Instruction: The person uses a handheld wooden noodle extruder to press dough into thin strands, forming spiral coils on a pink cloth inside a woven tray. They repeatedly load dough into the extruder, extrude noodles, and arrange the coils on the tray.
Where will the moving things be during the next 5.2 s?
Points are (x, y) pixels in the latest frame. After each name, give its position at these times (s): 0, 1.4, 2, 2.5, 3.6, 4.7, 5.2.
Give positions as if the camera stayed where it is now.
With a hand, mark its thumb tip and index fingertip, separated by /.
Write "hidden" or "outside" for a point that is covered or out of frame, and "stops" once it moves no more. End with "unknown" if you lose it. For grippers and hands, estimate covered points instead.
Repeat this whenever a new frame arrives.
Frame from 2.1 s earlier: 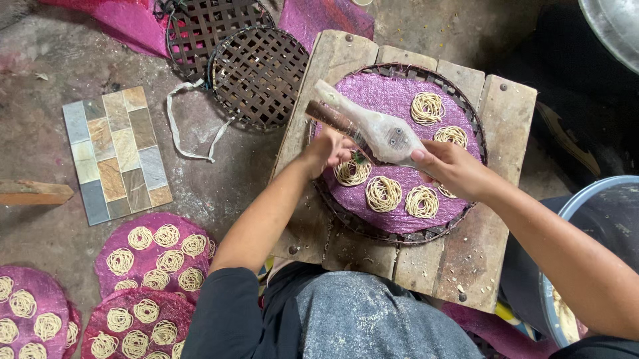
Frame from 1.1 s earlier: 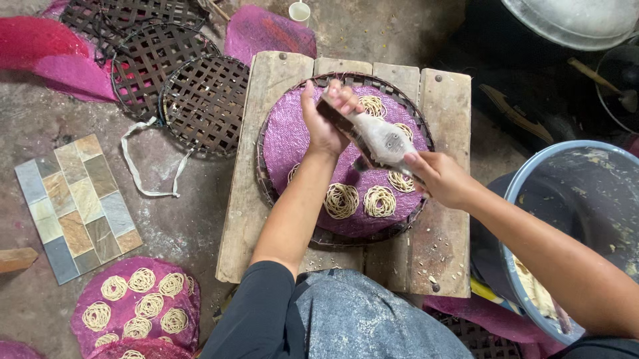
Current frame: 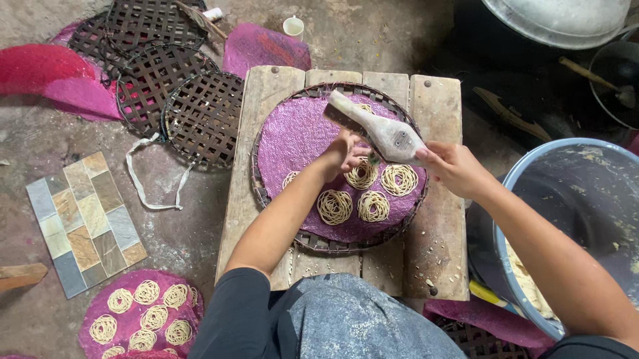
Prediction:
wooden noodle extruder: (389, 138) (506, 212) (501, 174) (418, 299) (530, 218) (541, 218) (544, 218)
woven tray with pink cloth and noodle coils: (339, 168) (348, 161) (357, 207) stops
wooden dough spatula: (560, 303) (560, 303) (560, 303) (560, 303) (560, 303) (533, 290) (502, 283)
left hand: (353, 122)/(368, 134) (273, 139)/(271, 106) (402, 167)/(429, 112) (376, 296)/(408, 294) (493, 228)/(499, 217) (533, 227)/(546, 197) (542, 229)/(555, 202)
right hand: (417, 151)/(417, 160) (490, 234)/(463, 211) (471, 221)/(462, 222) (464, 354)/(470, 303) (585, 284)/(620, 252) (544, 303)/(545, 300) (511, 294)/(506, 288)

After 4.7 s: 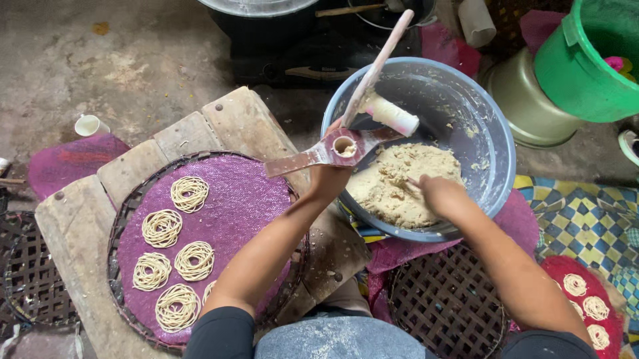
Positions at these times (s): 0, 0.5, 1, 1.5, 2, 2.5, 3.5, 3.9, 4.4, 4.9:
wooden noodle extruder: (354, 140) (358, 138) (366, 150) (358, 116) (358, 105) (378, 136) (340, 105) (330, 100) (293, 109) (292, 196)
wooden dough spatula: (416, 186) (390, 199) (461, 177) (439, 142) (409, 141) (407, 148) (401, 138) (385, 142) (449, 143) (414, 152)
left hand: (356, 150)/(344, 122) (364, 145)/(353, 120) (371, 159)/(363, 124) (366, 144)/(351, 111) (359, 129)/(328, 76) (377, 159)/(370, 112) (347, 129)/(321, 80) (334, 125)/(308, 74) (300, 137)/(293, 118) (303, 227)/(301, 204)
right hand: (424, 191)/(425, 188) (394, 205)/(392, 202) (463, 189)/(454, 178) (456, 164)/(450, 145) (413, 161)/(407, 139) (412, 160)/(414, 153) (415, 157)/(409, 142) (398, 166)/(388, 157) (439, 160)/(433, 143) (335, 152)/(303, 99)

